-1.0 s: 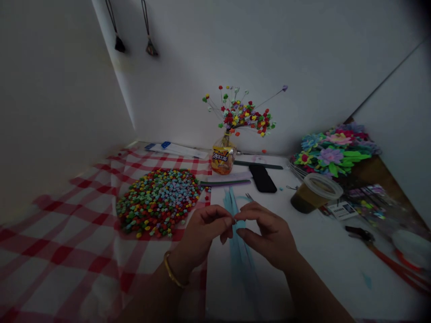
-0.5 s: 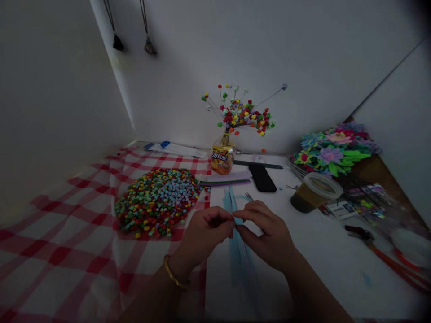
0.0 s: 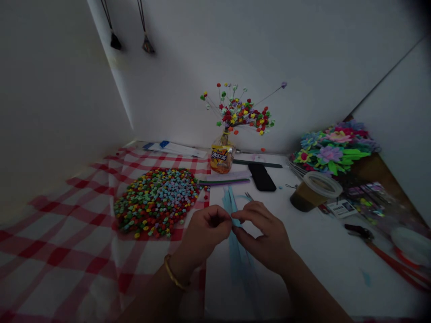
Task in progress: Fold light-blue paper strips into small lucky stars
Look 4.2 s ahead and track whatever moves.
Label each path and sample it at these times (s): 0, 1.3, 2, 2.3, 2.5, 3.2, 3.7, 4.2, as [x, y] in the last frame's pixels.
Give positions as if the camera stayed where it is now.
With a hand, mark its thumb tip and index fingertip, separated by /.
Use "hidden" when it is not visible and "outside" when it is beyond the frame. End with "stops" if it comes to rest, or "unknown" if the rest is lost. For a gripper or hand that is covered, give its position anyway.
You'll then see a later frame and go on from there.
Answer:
right hand: [237, 224]/[231, 219] [241, 215]/[240, 217] [239, 222]/[240, 220] [241, 221]/[243, 224] [243, 223]/[244, 227] [241, 225]/[246, 229] [240, 227]/[245, 231] [241, 223]/[242, 227]

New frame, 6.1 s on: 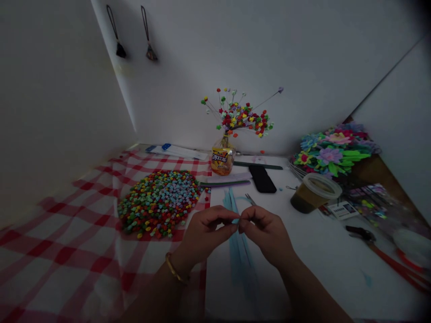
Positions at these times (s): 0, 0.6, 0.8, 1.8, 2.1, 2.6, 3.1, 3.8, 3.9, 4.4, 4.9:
light-blue paper lucky star: [236, 222] [236, 223] [235, 223] [236, 223] [239, 224] [235, 232] [235, 215] stops
left hand: [237, 228]/[241, 219] [237, 231]/[239, 219] [236, 229]/[237, 218] [238, 230]/[238, 220] [236, 225]/[236, 225] [234, 234]/[231, 236] [231, 219]/[235, 218] [233, 214]/[231, 218] [232, 213]/[231, 217] [237, 223]/[235, 214] [235, 223]/[235, 213]
right hand: [240, 221]/[241, 224] [239, 222]/[242, 225] [240, 222]/[243, 225] [240, 222]/[242, 226] [241, 224]/[245, 228] [237, 232]/[242, 236] [238, 215]/[238, 216] [238, 215]/[237, 220] [238, 215]/[237, 220] [239, 217]/[241, 221] [241, 220]/[239, 217]

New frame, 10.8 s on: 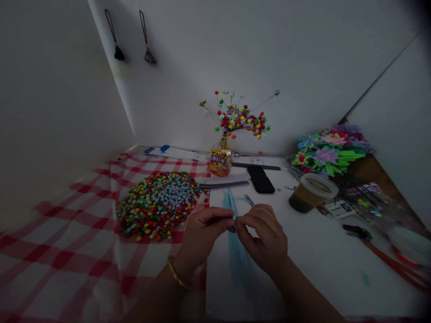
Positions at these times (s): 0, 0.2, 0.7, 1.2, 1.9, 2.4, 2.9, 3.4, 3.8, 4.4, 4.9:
light-blue paper lucky star: [235, 216] [236, 217] [238, 220] [235, 220] [235, 220] [237, 225] [238, 222] [236, 228] [237, 224] [235, 227] [236, 223]
left hand: [234, 221]/[233, 214] [233, 221]/[235, 215] [234, 223]/[241, 219] [235, 223]/[234, 218] [235, 223]/[235, 218] [237, 229]/[234, 225] [237, 225]/[236, 224] [238, 232]/[237, 234] [237, 225]/[237, 221] [236, 228]/[235, 225] [236, 225]/[236, 219]

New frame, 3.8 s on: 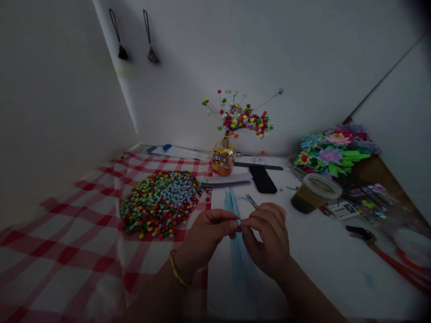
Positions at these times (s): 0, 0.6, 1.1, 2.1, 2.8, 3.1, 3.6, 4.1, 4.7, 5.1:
left hand: [239, 224]/[239, 220] [238, 227]/[237, 224] [238, 224]/[237, 218] [238, 228]/[238, 221] [240, 229]/[239, 221] [237, 226]/[239, 220] [239, 229]/[240, 231] [235, 221]/[233, 225] [237, 227]/[235, 231] [237, 223]/[236, 224]

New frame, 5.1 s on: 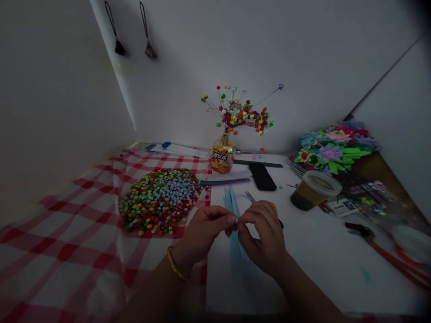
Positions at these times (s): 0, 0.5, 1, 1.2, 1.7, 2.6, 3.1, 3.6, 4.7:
light-blue paper lucky star: [238, 220] [237, 225] [236, 221] [238, 221] [238, 222] [208, 190] hidden hidden hidden
long light-blue paper strip: hidden hidden hidden hidden hidden hidden [236, 226] [237, 217] [218, 217]
left hand: [236, 220]/[235, 220] [240, 228]/[237, 229] [235, 218]/[235, 217] [237, 223]/[237, 223] [237, 225]/[238, 226] [210, 192]/[206, 189] [180, 182]/[175, 180] [228, 204]/[228, 201] [223, 208]/[224, 219]
right hand: [242, 221]/[241, 226] [244, 225]/[242, 227] [242, 221]/[241, 223] [246, 220]/[243, 222] [246, 220]/[243, 221] [239, 214]/[244, 218] [237, 220]/[242, 224] [240, 213]/[246, 225] [241, 208]/[238, 199]

